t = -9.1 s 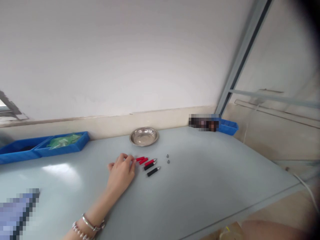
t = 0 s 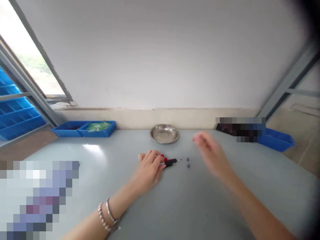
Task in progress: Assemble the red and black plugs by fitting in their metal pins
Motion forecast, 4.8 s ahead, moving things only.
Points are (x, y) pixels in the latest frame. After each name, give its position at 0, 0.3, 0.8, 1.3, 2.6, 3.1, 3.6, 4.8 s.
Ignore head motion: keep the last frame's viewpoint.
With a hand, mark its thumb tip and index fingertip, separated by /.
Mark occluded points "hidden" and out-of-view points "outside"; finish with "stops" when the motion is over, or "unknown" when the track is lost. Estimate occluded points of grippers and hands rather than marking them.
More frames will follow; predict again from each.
black plug barrel: (171, 161) (170, 159) (173, 159) (171, 159) (167, 158) (153, 151) (155, 154) (160, 154)
small metal tip: (178, 160) (177, 156) hidden hidden (176, 157) (195, 157) hidden hidden
left hand: (163, 164)/(165, 165) (162, 162)/(163, 163) (165, 164)/(165, 162) (163, 160)/(163, 167) (161, 156)/(157, 170) (148, 152)/(148, 153) (148, 156)/(151, 155) (163, 166)/(165, 167)
right hand: (194, 140)/(191, 144) (176, 154)/(182, 165) (178, 153)/(184, 167) (178, 155)/(185, 166) (177, 158)/(177, 163) (197, 157)/(200, 163) (196, 162)/(200, 167) (180, 156)/(183, 163)

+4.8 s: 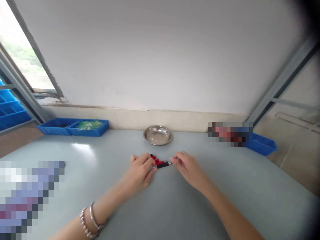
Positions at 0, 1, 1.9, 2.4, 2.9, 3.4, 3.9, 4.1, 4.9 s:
black plug barrel: (162, 165) (165, 164) (162, 161) (164, 162) (164, 162) (164, 162) (163, 161) (157, 154) (148, 157)
small metal tip: (170, 163) hidden (171, 158) hidden hidden hidden (171, 158) (175, 154) hidden
left hand: (154, 168)/(156, 169) (156, 167)/(157, 173) (154, 164)/(155, 171) (155, 164)/(155, 172) (155, 164)/(156, 171) (155, 166)/(155, 172) (155, 164)/(155, 170) (150, 159)/(150, 165) (139, 155)/(141, 156)
right hand: (172, 159)/(174, 166) (171, 157)/(179, 168) (170, 159)/(172, 166) (171, 157)/(175, 167) (172, 157)/(175, 168) (171, 157)/(175, 168) (172, 158)/(170, 160) (175, 155)/(175, 159) (190, 163)/(191, 168)

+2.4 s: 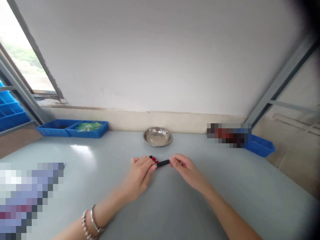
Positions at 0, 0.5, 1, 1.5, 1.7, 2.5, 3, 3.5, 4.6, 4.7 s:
black plug barrel: (151, 157) (151, 157) (151, 157) (151, 157) (151, 157) (151, 157) (151, 157) (145, 153) (141, 148) (141, 148)
black plug barrel: (163, 163) (163, 163) (164, 164) (162, 162) (157, 156) (147, 159) stops
left hand: (155, 166)/(154, 173) (155, 166)/(155, 173) (155, 167)/(154, 174) (155, 166)/(155, 172) (150, 160)/(150, 167) (139, 157)/(140, 158) (150, 163)/(150, 163) (152, 168)/(153, 169) (155, 167)/(157, 171) (155, 167)/(156, 172)
right hand: (171, 158)/(175, 169) (172, 158)/(174, 169) (170, 159)/(174, 169) (172, 160)/(169, 162) (175, 156)/(174, 160) (190, 164)/(190, 169) (196, 164)/(195, 168) (195, 162)/(195, 164) (169, 161)/(174, 171) (169, 161)/(174, 171)

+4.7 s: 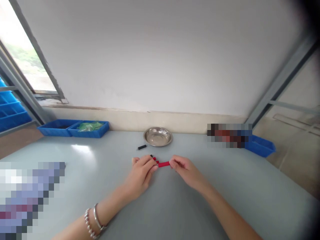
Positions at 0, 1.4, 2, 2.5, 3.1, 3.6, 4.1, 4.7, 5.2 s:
red plug barrel: (157, 162) (157, 162) (157, 162) (157, 162) (157, 162) (157, 162) (157, 162) (155, 173) (153, 168)
red plug barrel: (164, 164) (163, 164) (146, 146) (139, 138) (140, 143) (143, 154) (145, 156) (149, 155) (149, 155)
black plug barrel: (142, 147) (142, 147) (142, 147) (139, 141) (146, 157) stops
small metal tip: hidden (170, 163) (181, 153) (193, 161) (194, 162) (193, 163) (190, 166) stops
left hand: (156, 166)/(157, 172) (156, 165)/(155, 173) (141, 147)/(138, 160) (135, 139)/(135, 147) (134, 143)/(135, 151) (137, 157)/(139, 158) (139, 156)/(143, 158) (157, 177)/(152, 155) (152, 172)/(153, 157)
right hand: (169, 161)/(175, 171) (169, 162)/(171, 170) (181, 155)/(180, 157) (194, 164)/(194, 168) (195, 162)/(195, 168) (194, 165)/(194, 170) (192, 168)/(194, 171) (167, 177)/(162, 177) (168, 176)/(161, 173)

